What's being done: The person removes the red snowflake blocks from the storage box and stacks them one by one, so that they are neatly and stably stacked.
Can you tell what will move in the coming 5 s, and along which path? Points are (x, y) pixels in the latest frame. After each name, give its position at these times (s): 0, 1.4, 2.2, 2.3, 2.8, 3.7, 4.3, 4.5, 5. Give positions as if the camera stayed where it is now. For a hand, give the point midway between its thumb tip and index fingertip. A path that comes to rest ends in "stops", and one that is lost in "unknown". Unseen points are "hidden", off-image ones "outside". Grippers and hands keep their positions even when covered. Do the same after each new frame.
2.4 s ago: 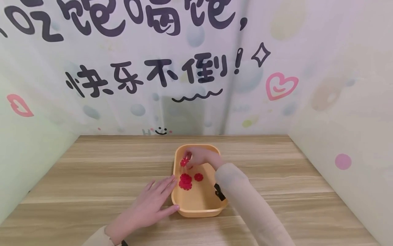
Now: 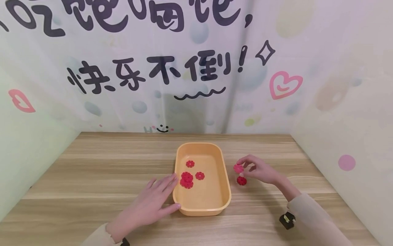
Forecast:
red snowflake block: (238, 168) (243, 179) stops
right hand: (238, 169) (242, 180) stops

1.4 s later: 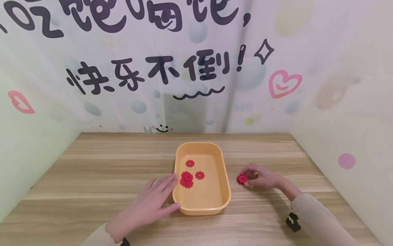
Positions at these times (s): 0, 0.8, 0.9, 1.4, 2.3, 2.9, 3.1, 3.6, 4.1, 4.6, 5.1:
right hand: (242, 180) (242, 180) (242, 180) (241, 180) (241, 181) (240, 180) (240, 181) (240, 181) (241, 177) (234, 153) (204, 141)

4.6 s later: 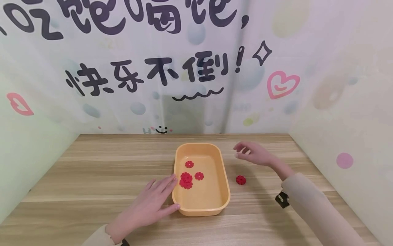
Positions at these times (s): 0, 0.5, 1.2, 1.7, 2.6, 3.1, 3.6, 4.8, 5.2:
red snowflake block: (189, 165) (189, 165) (189, 165) (189, 165) (189, 165) (190, 166) (190, 160) (198, 164) (203, 167)
right hand: (233, 153) (203, 142) (185, 157) (186, 163) (187, 166) (188, 167) (189, 162) (198, 165) (202, 168)

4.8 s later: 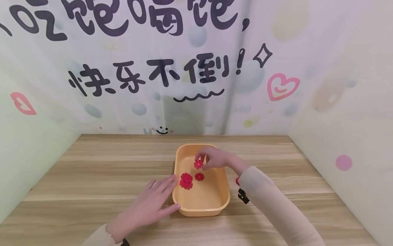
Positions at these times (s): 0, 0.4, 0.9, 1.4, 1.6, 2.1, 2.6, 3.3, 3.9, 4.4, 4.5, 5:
red snowflake block: (198, 164) (203, 168) (212, 168) (226, 167) (232, 169) (241, 176) (243, 179) stops
right hand: (198, 165) (202, 169) (211, 169) (225, 168) (230, 170) (240, 177) (241, 181) (240, 182) (240, 182) (239, 182) (239, 182) (236, 167)

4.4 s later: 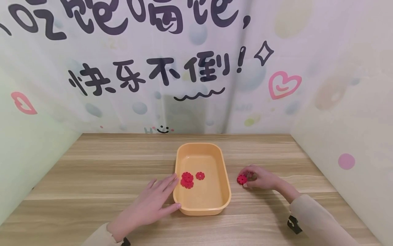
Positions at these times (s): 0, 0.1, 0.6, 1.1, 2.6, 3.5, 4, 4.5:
right hand: (240, 181) (240, 181) (237, 166) (213, 155) (189, 177) (188, 177) (190, 177) (188, 178)

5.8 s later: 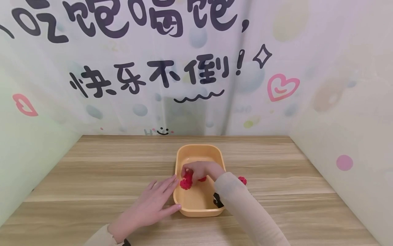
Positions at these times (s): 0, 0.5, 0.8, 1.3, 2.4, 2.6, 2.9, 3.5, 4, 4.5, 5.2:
red snowflake block: (189, 175) (189, 175) (188, 173) (188, 173) (189, 174) (188, 174) (189, 175) (189, 176) (188, 174) (186, 167) (197, 154)
right hand: (188, 180) (188, 179) (188, 174) (189, 175) (190, 175) (189, 175) (189, 176) (190, 177) (189, 175) (187, 168) (197, 155)

